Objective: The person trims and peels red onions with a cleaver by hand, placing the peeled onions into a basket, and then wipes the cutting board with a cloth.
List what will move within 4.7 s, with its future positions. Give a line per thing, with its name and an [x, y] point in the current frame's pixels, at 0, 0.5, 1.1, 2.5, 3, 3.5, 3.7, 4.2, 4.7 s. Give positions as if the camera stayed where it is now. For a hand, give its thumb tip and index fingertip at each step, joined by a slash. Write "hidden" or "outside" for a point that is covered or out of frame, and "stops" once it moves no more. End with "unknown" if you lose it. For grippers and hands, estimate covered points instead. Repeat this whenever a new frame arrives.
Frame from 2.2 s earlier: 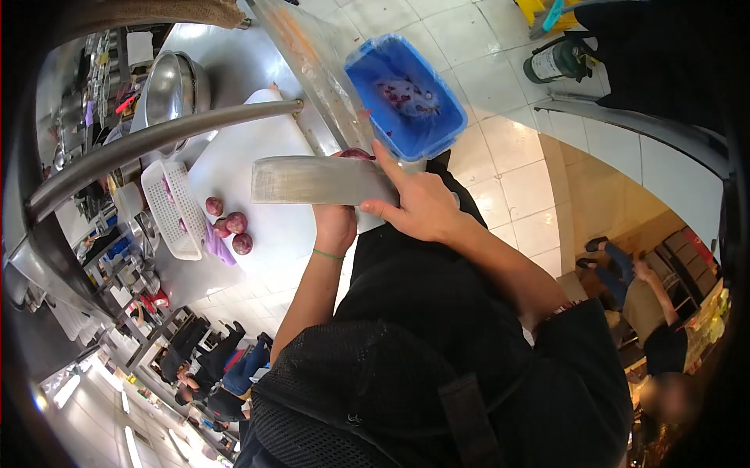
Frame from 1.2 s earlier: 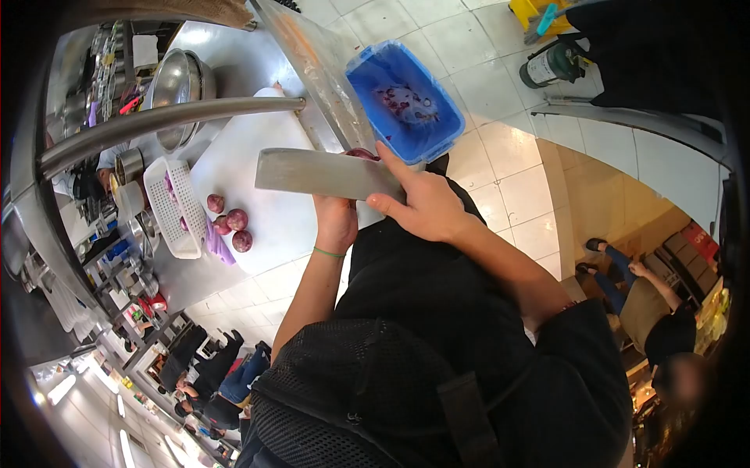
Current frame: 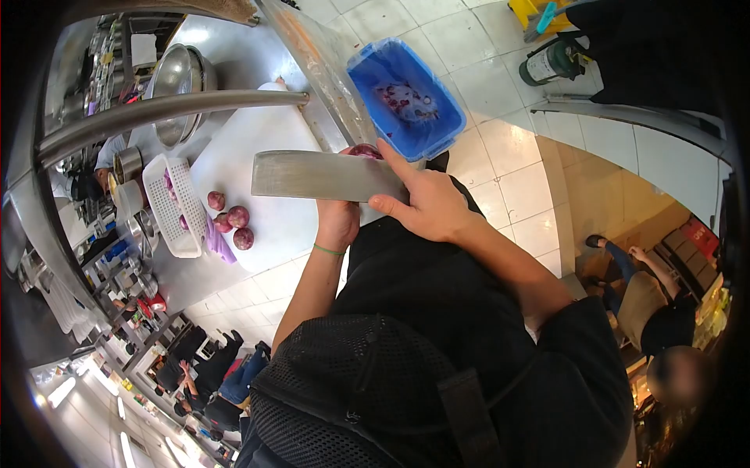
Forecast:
steel cleaver: [328, 175] [327, 174] [355, 108] [342, 129] [364, 102] [352, 123] [341, 161] [340, 162] [348, 131]
left hand: [355, 166]/[354, 148] [354, 170]/[348, 154] [353, 165]/[358, 147] [360, 144]/[354, 133] [351, 162]/[360, 144] [363, 155]/[359, 142] [364, 157]/[362, 143] [365, 162]/[361, 146] [357, 165]/[355, 146]
right hand: [373, 200]/[387, 141] [368, 198]/[375, 153] [397, 132]/[386, 129] [384, 152]/[378, 130] [398, 126]/[386, 122] [387, 146]/[392, 124] [381, 182]/[392, 136] [380, 186]/[384, 149] [389, 159]/[391, 123]

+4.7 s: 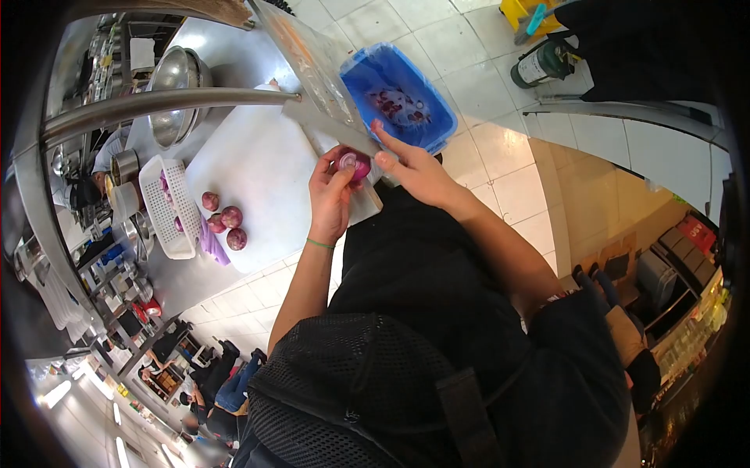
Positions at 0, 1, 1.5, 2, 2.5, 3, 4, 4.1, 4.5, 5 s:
steel cleaver: [337, 129] [350, 115] [320, 174] [322, 144] [309, 173] [315, 168] [347, 123] [339, 135] [343, 103] [335, 120]
red onion: [354, 164] [349, 168] [345, 156] [349, 176] [345, 181] [340, 187] [339, 166] [342, 165] [349, 176] [338, 175]
left hand: [346, 162]/[345, 144] [342, 168]/[346, 149] [345, 163]/[346, 144] [344, 165]/[346, 147] [336, 170]/[340, 155] [333, 169]/[342, 161] [325, 158]/[342, 139] [328, 158]/[343, 143] [335, 170]/[351, 152] [327, 169]/[339, 156]
right hand: [378, 155]/[380, 121] [383, 140]/[378, 132] [357, 192]/[367, 137] [367, 167]/[357, 152] [356, 193]/[362, 149] [363, 188]/[357, 159] [387, 151]/[369, 135] [387, 152]/[368, 136] [383, 131]/[368, 126] [369, 147]/[373, 121]

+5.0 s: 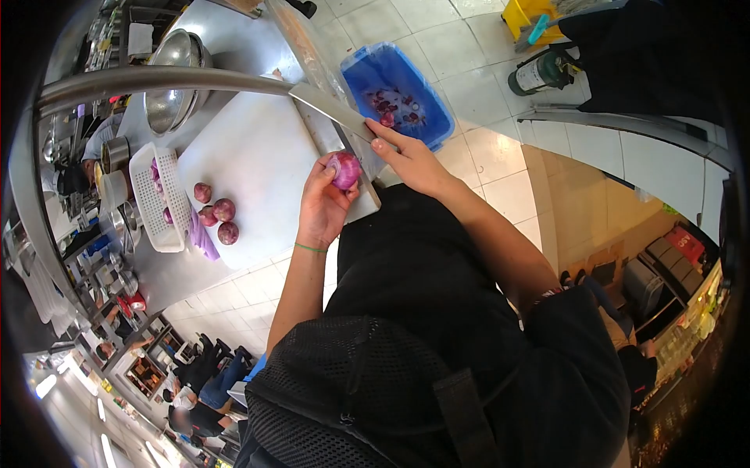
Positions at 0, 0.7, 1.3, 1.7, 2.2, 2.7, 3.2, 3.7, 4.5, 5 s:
steel cleaver: [340, 115] [318, 178] [351, 106] [347, 111] [362, 109] [295, 175] [299, 173] [277, 176] [271, 164] [272, 141]
red onion: [342, 170] [341, 154] [336, 176] [322, 188] [236, 214] [171, 211] [177, 230] stops
red onion: [203, 192] [203, 192] [203, 192] [203, 192] [203, 192] [203, 192] [210, 173] [282, 176] [280, 178] [266, 185]
left hand: [331, 164]/[342, 151] [338, 163]/[338, 143] [318, 168]/[339, 144] [296, 179]/[327, 144] [233, 210]/[226, 202] [171, 208]/[155, 207] [215, 172]/[207, 161] [288, 178]/[273, 165] [284, 180]/[268, 168] [261, 194]/[252, 180]
right hand: [374, 144]/[377, 118] [360, 202]/[369, 139] [385, 138]/[378, 129] [374, 141]/[379, 116] [384, 159]/[383, 122] [332, 211]/[325, 190] [327, 213]/[325, 194] [312, 224]/[310, 198] [300, 203]/[300, 183] [303, 181]/[303, 157]

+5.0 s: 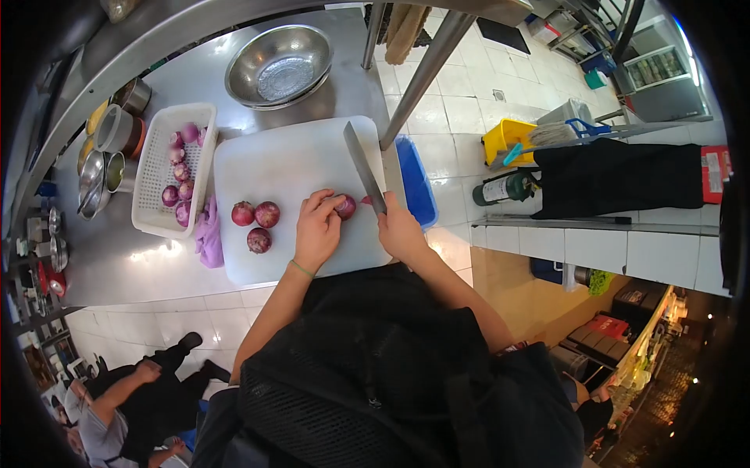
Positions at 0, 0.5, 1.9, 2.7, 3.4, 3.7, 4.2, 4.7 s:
steel cleaver: [366, 172] [397, 175] [370, 174] [392, 210] [431, 181] [440, 178] [420, 197] [446, 170]
red onion: [343, 206] [363, 197] [352, 201] [316, 201] [394, 201] [410, 203] [424, 201] [426, 213]
left hand: [339, 211]/[336, 195] [373, 202]/[362, 182] [356, 201]/[344, 181] [314, 197]/[311, 187] [390, 197]/[391, 184] [415, 200]/[407, 189] [424, 206]/[416, 192] [430, 210]/[422, 196]
right hand: [382, 214]/[386, 195] [415, 220]/[417, 200] [392, 215]/[393, 192] [428, 251]/[418, 230] [439, 229]/[447, 202] [452, 213]/[441, 195] [442, 230]/[454, 192] [464, 198]/[443, 194]

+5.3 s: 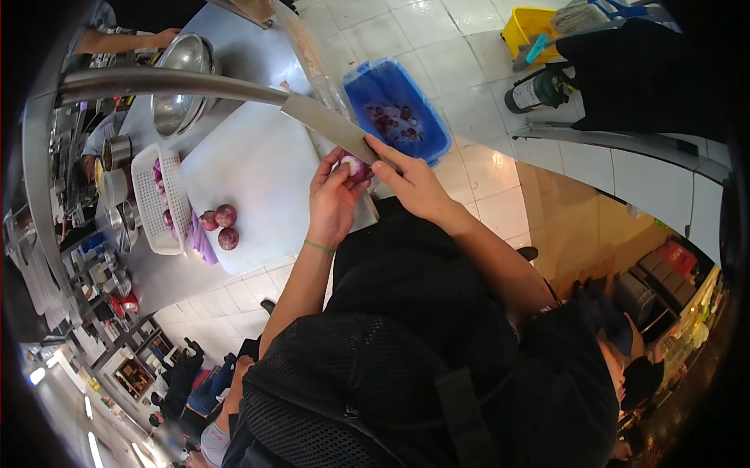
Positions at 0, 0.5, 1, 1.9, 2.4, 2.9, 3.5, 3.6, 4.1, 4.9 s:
steel cleaver: [334, 128] [327, 159] [325, 171] [328, 182] [328, 175] [371, 125] [321, 172] [323, 163] [315, 164] [306, 184]
red onion: [356, 170] [352, 184] [351, 157] [361, 159] [362, 159] [362, 171] [360, 167] [357, 184] [352, 184] [345, 179]
left hand: [342, 162]/[344, 144] [344, 160]/[344, 144] [348, 163]/[348, 144] [356, 160]/[358, 145] [355, 163]/[359, 149] [353, 166]/[359, 152] [345, 173]/[358, 157] [348, 174]/[357, 156] [339, 177]/[346, 159] [334, 183]/[342, 167]
right hand: [374, 165]/[374, 132] [369, 184]/[381, 134] [364, 193]/[375, 145] [364, 206]/[386, 143] [366, 202]/[387, 144] [401, 148]/[388, 142] [365, 206]/[382, 157] [369, 197]/[381, 159] [371, 192]/[374, 152] [351, 218]/[366, 169]

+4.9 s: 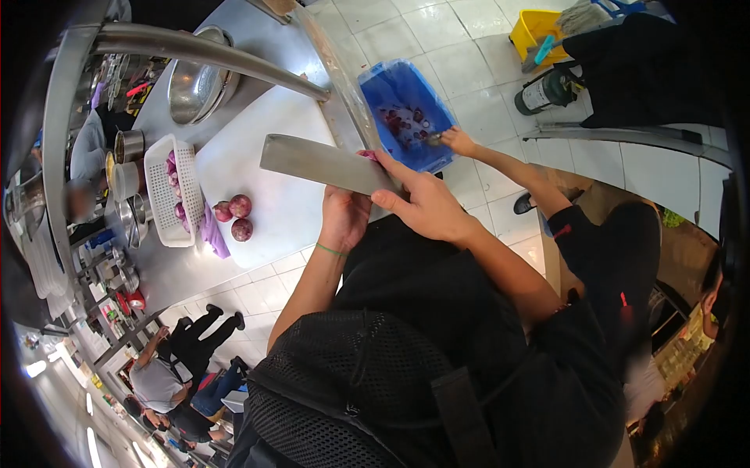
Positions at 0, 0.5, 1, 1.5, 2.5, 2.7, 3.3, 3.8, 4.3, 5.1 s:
steel cleaver: [328, 165] [341, 147] [342, 176] [369, 120] [384, 126] [384, 116] [374, 105] [340, 149] [375, 100] [337, 161]
red onion: [366, 164] [371, 179] [375, 165] [383, 173] [379, 168] [382, 172] [368, 163] [352, 173] [374, 163] hidden
left hand: [355, 168]/[362, 153] [360, 173]/[367, 157] [370, 172]/[369, 153] [373, 170]/[382, 153] [376, 163]/[373, 146] [377, 165]/[378, 150] [360, 161]/[358, 148] [371, 166]/[361, 150] [377, 166]/[367, 145] [370, 173]/[367, 156]
right hand: [373, 197]/[387, 154] [402, 169]/[400, 130] [384, 203]/[397, 152] [410, 153]/[390, 151] [425, 152]/[401, 156] [423, 145]/[398, 141] [411, 129]/[406, 124] [380, 179]/[393, 136] [417, 135]/[399, 132] [379, 189]/[396, 137]

